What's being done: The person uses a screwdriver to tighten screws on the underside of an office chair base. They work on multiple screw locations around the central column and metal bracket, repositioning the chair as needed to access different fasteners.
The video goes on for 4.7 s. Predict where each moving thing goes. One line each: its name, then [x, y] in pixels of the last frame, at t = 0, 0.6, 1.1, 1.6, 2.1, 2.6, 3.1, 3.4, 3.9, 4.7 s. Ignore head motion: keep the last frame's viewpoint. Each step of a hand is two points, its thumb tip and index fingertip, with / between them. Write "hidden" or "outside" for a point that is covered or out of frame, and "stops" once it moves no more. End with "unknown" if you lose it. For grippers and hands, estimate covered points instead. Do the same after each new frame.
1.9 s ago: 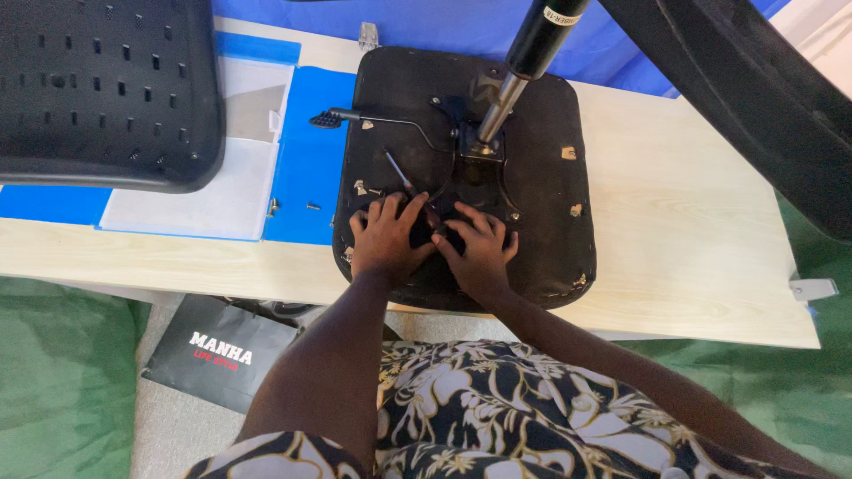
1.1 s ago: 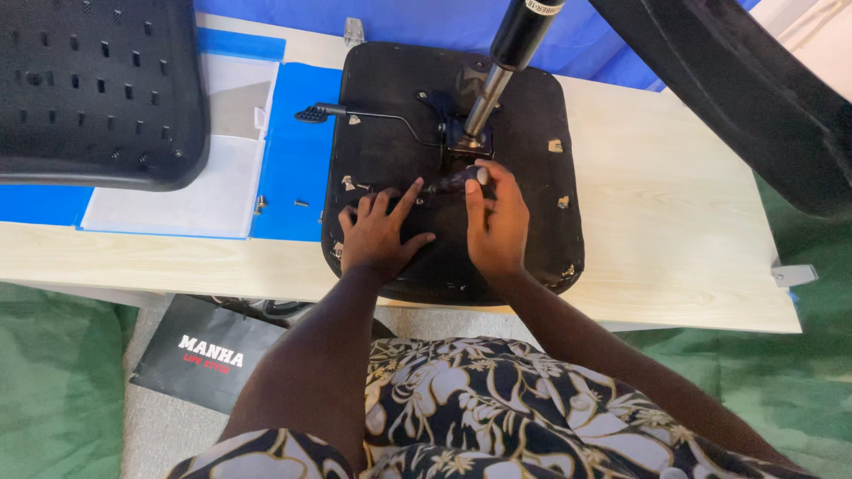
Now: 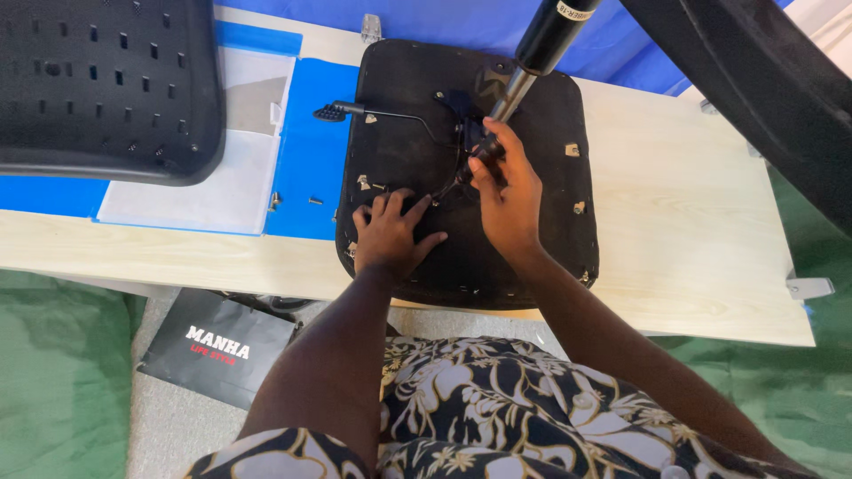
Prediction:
right hand: [472, 164]/[488, 122] [465, 165]/[481, 123] [472, 149]/[476, 122] [479, 144]/[481, 115] [472, 141]/[465, 109] [469, 139]/[470, 113] [483, 135]/[478, 116] [479, 145]/[485, 127] [476, 150]/[481, 127] [479, 144]/[488, 115]

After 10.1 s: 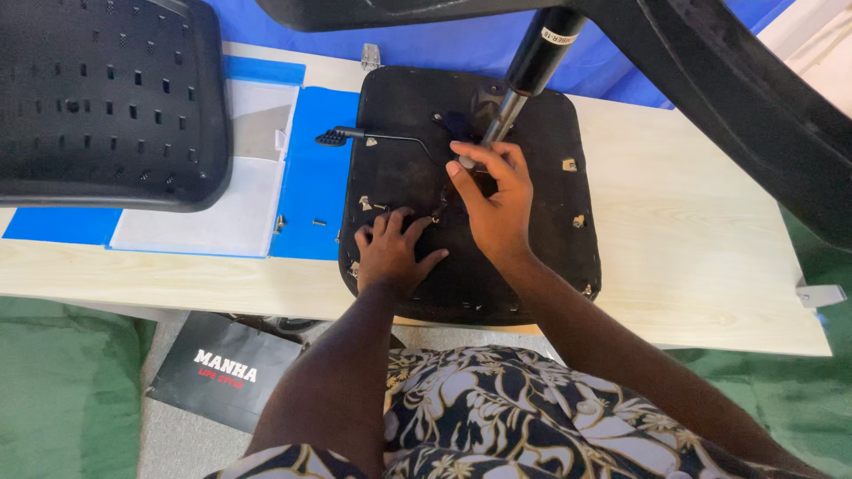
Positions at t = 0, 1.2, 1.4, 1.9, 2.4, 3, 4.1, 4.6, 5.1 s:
right hand: [452, 169]/[454, 149] [458, 169]/[460, 146] [472, 166]/[472, 134] [463, 165]/[464, 142] [458, 166]/[458, 145] [461, 166]/[466, 140] [472, 163]/[471, 136] [465, 164]/[469, 137] [461, 163]/[462, 142]

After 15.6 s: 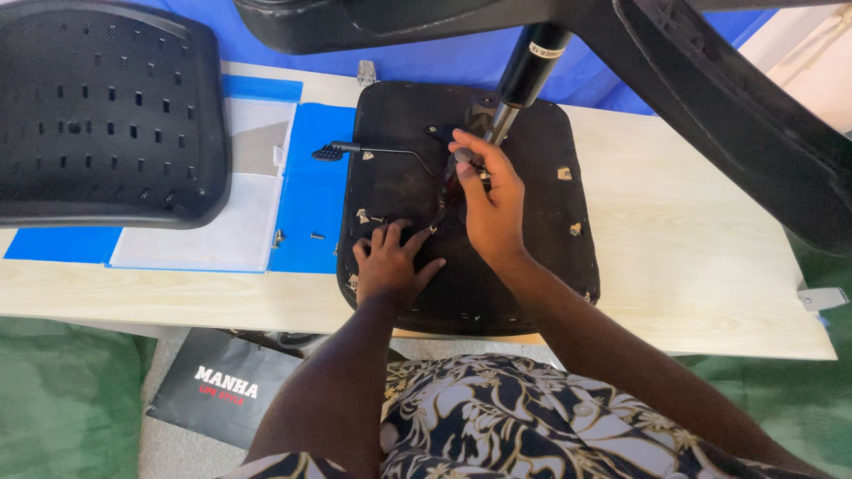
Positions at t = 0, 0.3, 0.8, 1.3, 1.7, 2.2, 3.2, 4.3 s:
right hand: [461, 165]/[458, 137] [447, 170]/[448, 152] [452, 169]/[454, 150] [446, 171]/[451, 151] [470, 163]/[457, 141] [469, 167]/[467, 135] [456, 170]/[459, 142] [449, 170]/[453, 145]

